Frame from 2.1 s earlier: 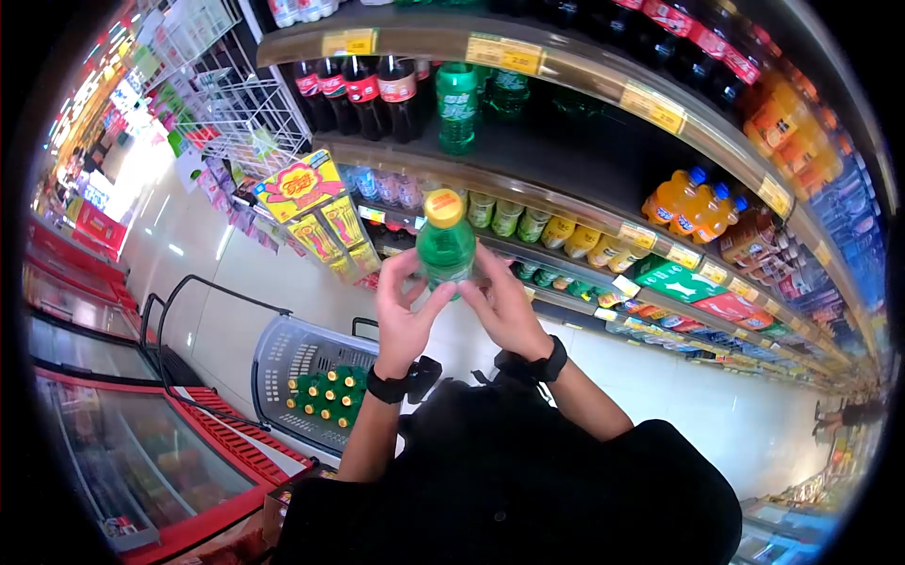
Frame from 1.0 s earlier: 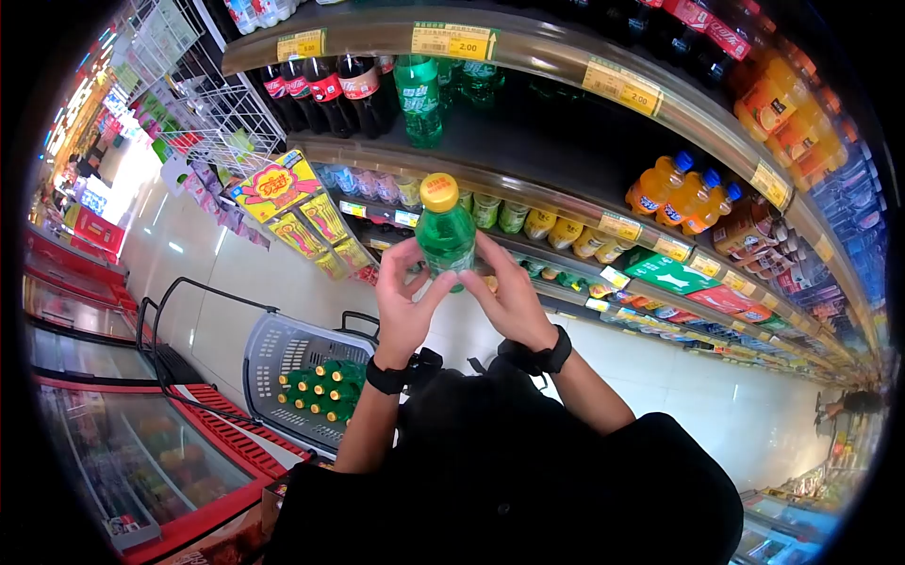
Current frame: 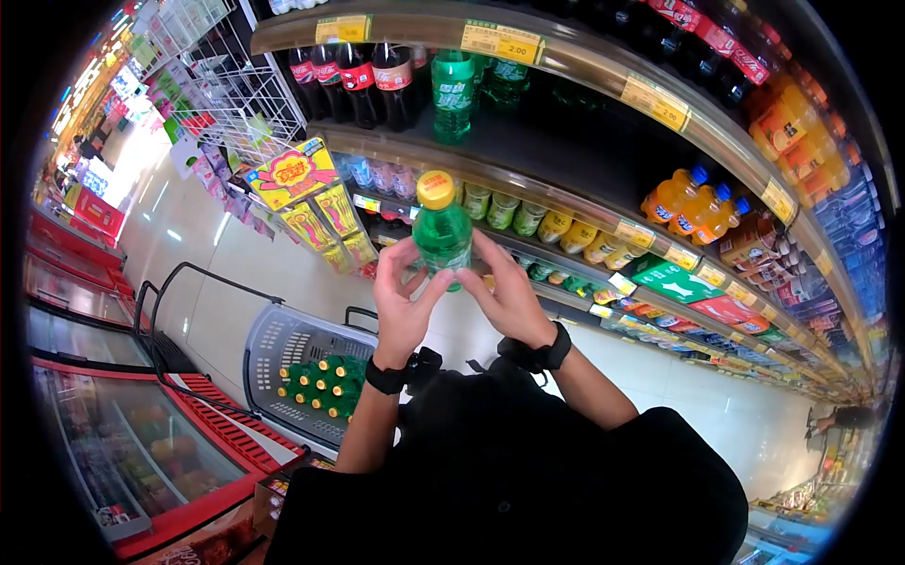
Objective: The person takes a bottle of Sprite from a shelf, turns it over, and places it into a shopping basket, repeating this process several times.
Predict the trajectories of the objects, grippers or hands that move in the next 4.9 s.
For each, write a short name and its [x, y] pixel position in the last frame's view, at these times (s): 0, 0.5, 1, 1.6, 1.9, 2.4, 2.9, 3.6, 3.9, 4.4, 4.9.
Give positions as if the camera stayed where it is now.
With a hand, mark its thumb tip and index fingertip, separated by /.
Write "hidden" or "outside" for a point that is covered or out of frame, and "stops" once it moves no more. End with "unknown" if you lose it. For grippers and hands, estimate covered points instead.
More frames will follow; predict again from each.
green Sprite bottle with yellow cap: [441, 230] [451, 232] [381, 261] [272, 358] [256, 387] [280, 348] [352, 278] [525, 179] [548, 149] [550, 131] [565, 132]
left hand: [448, 274]/[419, 241] [454, 279]/[425, 242] [394, 304]/[357, 277] [298, 384]/[263, 379] [285, 410]/[256, 408] [304, 377]/[271, 367] [369, 313]/[335, 291] [527, 223]/[504, 186] [546, 173]/[530, 145] [545, 126]/[537, 110] [567, 102]/[559, 87]
right hand: [460, 274]/[471, 225] [464, 278]/[478, 231] [405, 296]/[399, 253] [301, 373]/[283, 342] [286, 402]/[264, 374] [307, 366]/[290, 333] [375, 311]/[372, 263] [536, 224]/[547, 193] [553, 176]/[563, 162] [556, 134]/[570, 132] [576, 111]/[584, 104]

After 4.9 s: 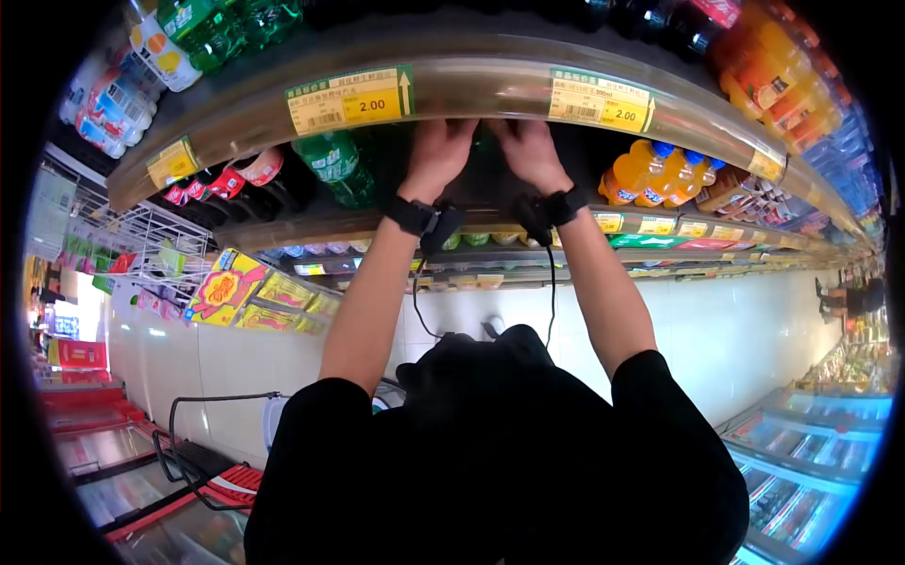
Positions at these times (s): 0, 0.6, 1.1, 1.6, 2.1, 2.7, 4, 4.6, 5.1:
left hand: [474, 108]/[458, 88] [480, 96]/[469, 85] [486, 91]/[470, 75] [483, 85]/[466, 67] [480, 85]/[461, 65] [484, 88]/[465, 66] [478, 89]/[461, 71] [473, 103]/[455, 86] [490, 136]/[467, 123]
right hand: [489, 114]/[496, 98] [482, 104]/[482, 88] [470, 99]/[471, 86] [464, 99]/[466, 81] [468, 108]/[475, 80] [464, 109]/[464, 84] [467, 115]/[462, 90] [480, 425]/[447, 392] [445, 517]/[407, 494]

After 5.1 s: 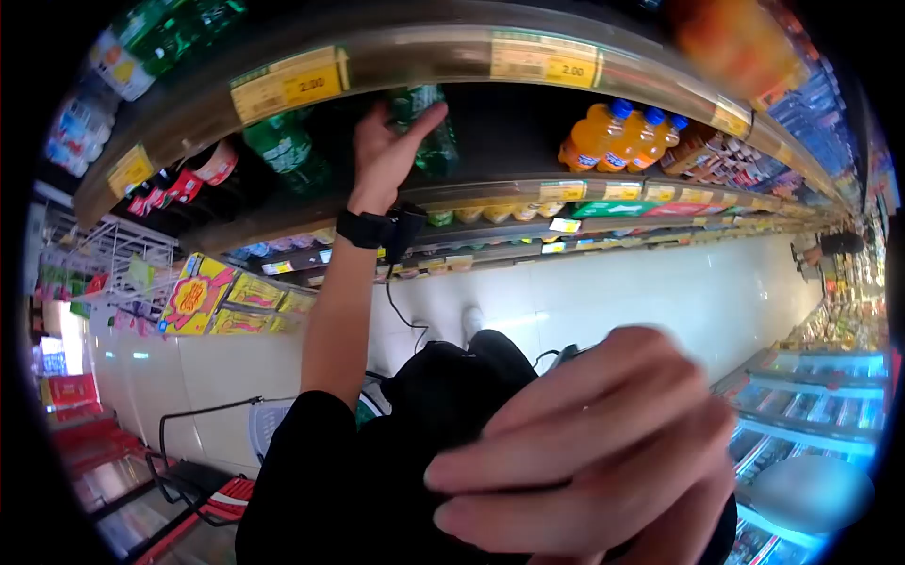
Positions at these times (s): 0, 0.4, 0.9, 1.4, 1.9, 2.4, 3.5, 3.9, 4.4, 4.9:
green Sprite bottle with yellow cap: [426, 124] [419, 163] [410, 345] [339, 492] [326, 533] [296, 524] [275, 459] [293, 446] [303, 436] [314, 428]
left hand: [440, 110]/[417, 100] [438, 158]/[424, 151] [456, 368]/[407, 340] [374, 504]/[347, 490] [347, 548]/[325, 533] [313, 539]/[299, 525] [279, 473]/[278, 467] [286, 462]/[290, 452] [291, 452]/[309, 440] [300, 438]/[313, 433]
right hand: [407, 500]/[361, 476] [601, 404]/[576, 374] [460, 357]/[432, 323] [375, 502]/[338, 478] [349, 542]/[321, 526] [315, 528]/[290, 520] [266, 458]/[267, 453] [278, 443]/[288, 439] [286, 435]/[297, 431] [302, 428]/[307, 421]

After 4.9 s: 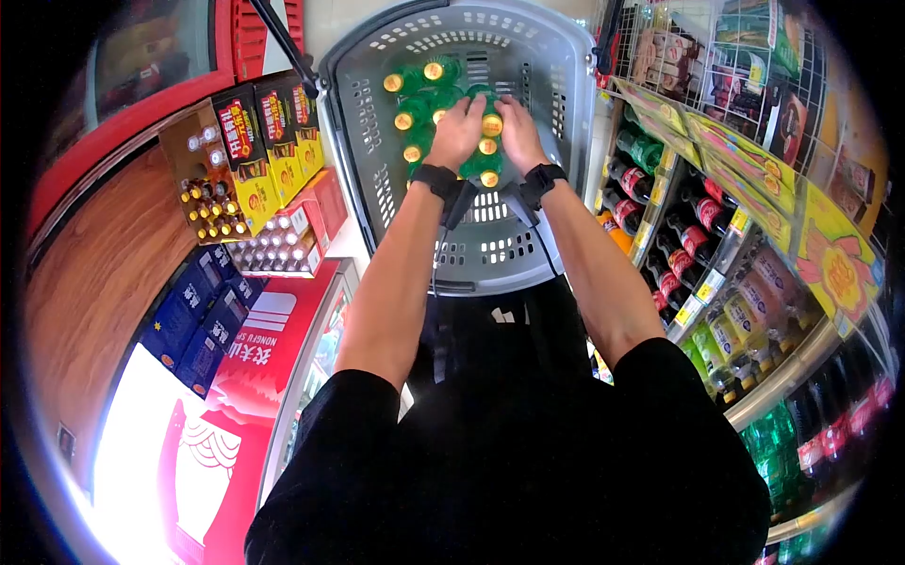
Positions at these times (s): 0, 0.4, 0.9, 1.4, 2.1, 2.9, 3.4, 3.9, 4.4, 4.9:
left hand: [477, 95]/[473, 103] [485, 104]/[486, 96] [491, 101]/[486, 97] [492, 83]/[478, 100] [500, 90]/[466, 102] [412, 179]/[411, 157] [439, 305]/[448, 283] [560, 437]/[563, 424] [607, 489]/[610, 483] [640, 510]/[644, 501]
right hand: [499, 104]/[499, 98] [496, 105]/[490, 96] [501, 106]/[494, 96] [498, 89]/[493, 95] [498, 84]/[483, 103] [531, 165]/[524, 158] [590, 416]/[595, 388] outside outside outside

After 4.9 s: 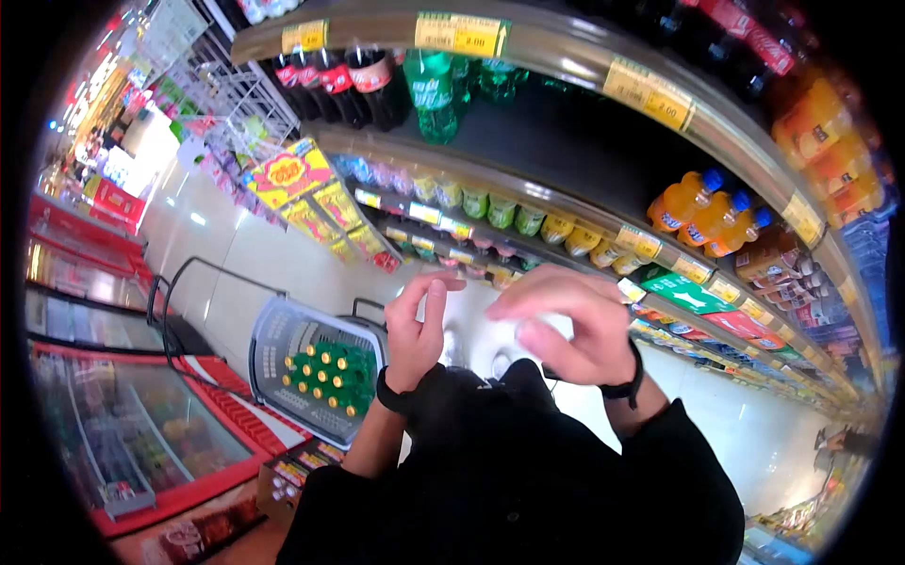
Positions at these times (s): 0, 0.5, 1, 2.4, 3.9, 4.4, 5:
green Sprite bottle with yellow cap: [496, 79] [496, 79] [496, 79] hidden [522, 111] [513, 131] [420, 188]
left hand: [441, 285]/[452, 277] [431, 179]/[461, 170] [450, 138]/[483, 127] [466, 88]/[479, 80] [488, 91]/[500, 90] [505, 148]/[492, 134] [421, 234]/[397, 203]
right hand: [518, 326]/[505, 311] [512, 194]/[531, 167] [534, 147]/[555, 124] [514, 96]/[522, 85] [536, 105]/[543, 96] [530, 125]/[531, 125] [446, 206]/[445, 189]

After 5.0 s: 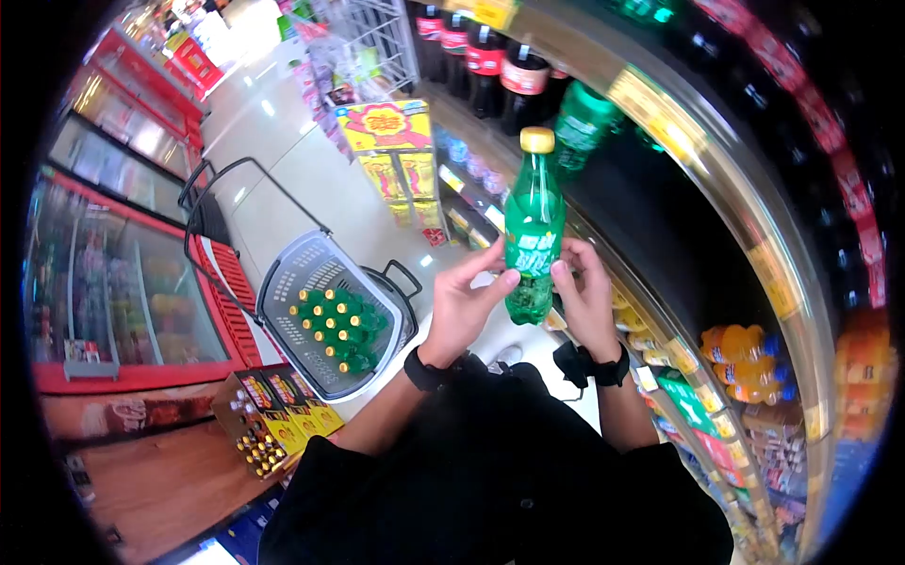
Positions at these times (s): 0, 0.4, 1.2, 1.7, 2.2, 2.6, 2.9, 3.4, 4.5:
green Sprite bottle with yellow cap: [533, 233] [371, 250] [254, 287] [252, 259] [263, 253] [269, 263] [286, 266] [302, 269] [320, 280]
left hand: [513, 278]/[503, 235] [370, 292]/[356, 265] [265, 313]/[259, 301] [265, 283]/[262, 280] [265, 273]/[266, 272] [269, 280]/[277, 276] [278, 273]/[286, 274] [290, 268]/[297, 274] [311, 256]/[323, 278]
right hand: [550, 264]/[553, 243] [399, 275]/[401, 248] [272, 295]/[271, 273] [271, 258]/[266, 244] [278, 247]/[279, 248] [278, 251]/[280, 248] [288, 249]/[296, 255] [310, 257]/[315, 265] [331, 277]/[336, 285]

